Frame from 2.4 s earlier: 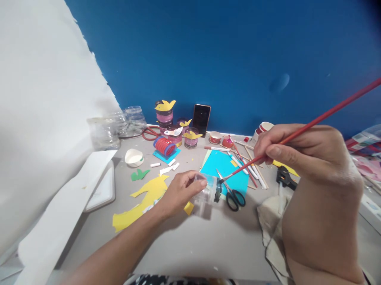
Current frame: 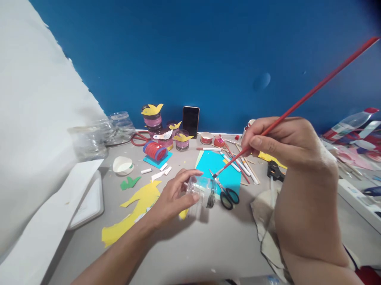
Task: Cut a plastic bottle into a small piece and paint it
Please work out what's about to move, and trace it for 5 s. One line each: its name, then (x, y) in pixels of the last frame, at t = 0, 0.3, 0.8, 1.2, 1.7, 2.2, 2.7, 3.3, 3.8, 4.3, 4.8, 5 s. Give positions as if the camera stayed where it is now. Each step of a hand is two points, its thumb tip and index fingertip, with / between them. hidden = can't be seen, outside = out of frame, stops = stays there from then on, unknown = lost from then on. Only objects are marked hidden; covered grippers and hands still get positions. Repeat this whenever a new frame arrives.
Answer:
clear plastic bottle piece with black rim: (201, 192) (201, 191) (201, 187) (204, 184) (201, 186) (202, 188) (202, 189) (202, 189) (204, 192) (202, 194) (203, 194) (201, 191)
long red paintbrush: (286, 116) (288, 119) (278, 121) (280, 114) (273, 125) (273, 124) (271, 125) (273, 124) (263, 129) (273, 125) (264, 127) (264, 131)
left hand: (200, 195)/(203, 175) (200, 197)/(201, 170) (200, 197)/(201, 173) (202, 197)/(201, 172) (199, 187)/(196, 174) (200, 190)/(197, 177) (199, 186)/(196, 180) (197, 178)/(195, 188) (201, 175)/(195, 193) (199, 177)/(191, 195) (199, 182)/(197, 188) (197, 179)/(196, 186)
right hand: (248, 144)/(247, 152) (255, 143)/(251, 153) (259, 136)/(252, 144) (258, 122)/(254, 132) (255, 139)/(248, 148) (259, 132)/(252, 140) (256, 138)/(250, 145) (258, 132)/(252, 139) (245, 152)/(241, 161) (255, 141)/(249, 149) (251, 135)/(247, 142) (252, 142)/(246, 149)

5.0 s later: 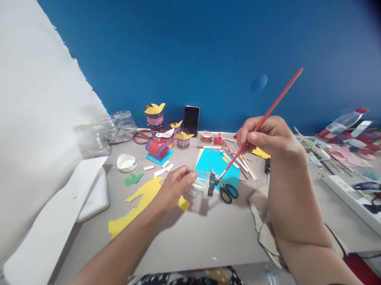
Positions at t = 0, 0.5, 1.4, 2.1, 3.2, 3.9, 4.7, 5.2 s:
clear plastic bottle piece with black rim: (202, 184) (201, 184) (204, 181) (204, 180) (205, 176) (199, 169) (200, 170) (205, 173)
long red paintbrush: (258, 127) (260, 123) (266, 124) (255, 125) (259, 119) (253, 117) (253, 114) (253, 118)
left hand: (198, 173)/(197, 179) (198, 171)/(196, 182) (201, 179)/(200, 168) (200, 182)/(199, 166) (199, 186)/(197, 166) (196, 175)/(189, 159) (197, 179)/(191, 160) (198, 183)/(197, 162)
right hand: (247, 137)/(242, 144) (247, 133)/(243, 141) (253, 133)/(247, 140) (247, 131)/(242, 139) (255, 116)/(250, 125) (249, 110)/(244, 124) (245, 112)/(242, 126) (246, 112)/(243, 126)

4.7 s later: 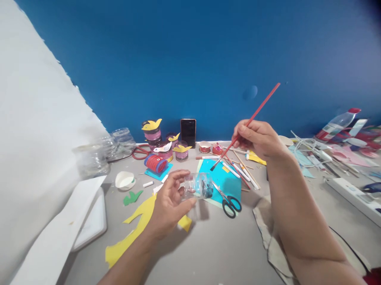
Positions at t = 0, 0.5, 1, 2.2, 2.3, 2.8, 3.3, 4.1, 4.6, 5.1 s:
clear plastic bottle piece with black rim: (198, 186) (203, 189) (204, 189) (173, 175) (168, 172) (159, 166) (180, 157) (183, 161) (182, 163) (181, 156)
long red paintbrush: (245, 128) (245, 132) (240, 135) (240, 125) (233, 128) (237, 122) (213, 123) (217, 123) (223, 120) (241, 97)
left hand: (196, 196)/(189, 176) (197, 200)/(195, 179) (198, 200)/(197, 183) (179, 183)/(165, 169) (171, 176)/(156, 166) (145, 166)/(155, 165) (178, 155)/(171, 155) (179, 158)/(174, 161) (175, 156)/(179, 162) (183, 160)/(171, 156)
right hand: (237, 127)/(236, 140) (238, 127)/(237, 139) (235, 129)/(235, 139) (218, 132)/(219, 141) (215, 134)/(215, 144) (223, 125)/(223, 135) (207, 125)/(209, 132) (211, 126)/(213, 131) (216, 118)/(218, 128) (227, 97)/(229, 113)

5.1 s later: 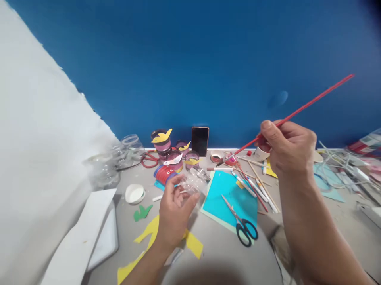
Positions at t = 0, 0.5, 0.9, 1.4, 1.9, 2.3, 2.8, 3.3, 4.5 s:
clear plastic bottle piece with black rim: (195, 181) (201, 204) (204, 209) (207, 218) (210, 220) (214, 222) (213, 223) (215, 220) (218, 218)
long red paintbrush: (280, 123) (291, 149) (301, 155) (299, 154) (288, 152) (286, 149) (282, 153) (270, 160) (272, 151)
left hand: (199, 191)/(184, 178) (202, 218)/(188, 192) (206, 224)/(191, 195) (203, 232)/(196, 198) (204, 232)/(200, 198) (205, 238)/(204, 203) (205, 237)/(204, 209) (200, 233)/(210, 217) (202, 230)/(215, 218)
right hand: (260, 122)/(258, 138) (259, 150)/(262, 166) (267, 155)/(271, 175) (267, 154)/(271, 176) (259, 155)/(266, 175) (259, 149)/(267, 168) (259, 150)/(268, 171) (255, 152)/(261, 170) (256, 148)/(262, 167)

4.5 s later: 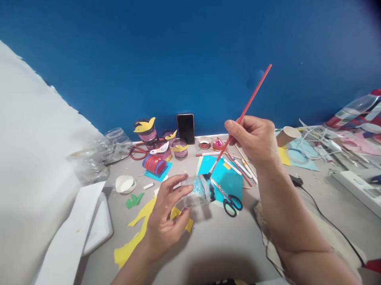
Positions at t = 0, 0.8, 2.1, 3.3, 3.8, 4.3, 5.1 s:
clear plastic bottle piece with black rim: (197, 191) (198, 193) (197, 204) (204, 218) (200, 218) (204, 221) (191, 228)
long red paintbrush: (239, 122) (262, 111) (288, 111) (299, 113) (316, 123) (313, 118) (304, 173)
left hand: (185, 203)/(193, 189) (182, 211)/(200, 204) (181, 221)/(197, 215) (187, 241)/(208, 238) (183, 239)/(202, 235) (185, 242)/(208, 238) (183, 243)/(181, 230)
right hand: (224, 120)/(233, 139) (230, 126)/(249, 153) (230, 140)/(251, 170) (236, 146)/(265, 183) (245, 149)/(278, 190) (241, 152)/(272, 188) (232, 186)/(250, 206)

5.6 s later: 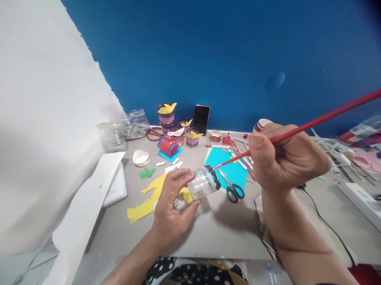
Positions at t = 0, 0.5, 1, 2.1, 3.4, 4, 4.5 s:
clear plastic bottle piece with black rim: (204, 183) (198, 182) (195, 183) (196, 198) (200, 206) (199, 201) (200, 202)
long red paintbrush: (297, 133) (284, 142) hidden (305, 118) (245, 125) (241, 133) (232, 136)
left hand: (195, 196)/(195, 177) (189, 196)/(188, 176) (190, 197)/(185, 175) (187, 214)/(187, 187) (184, 217)/(193, 204) (188, 214)/(193, 194) (184, 213)/(196, 202)

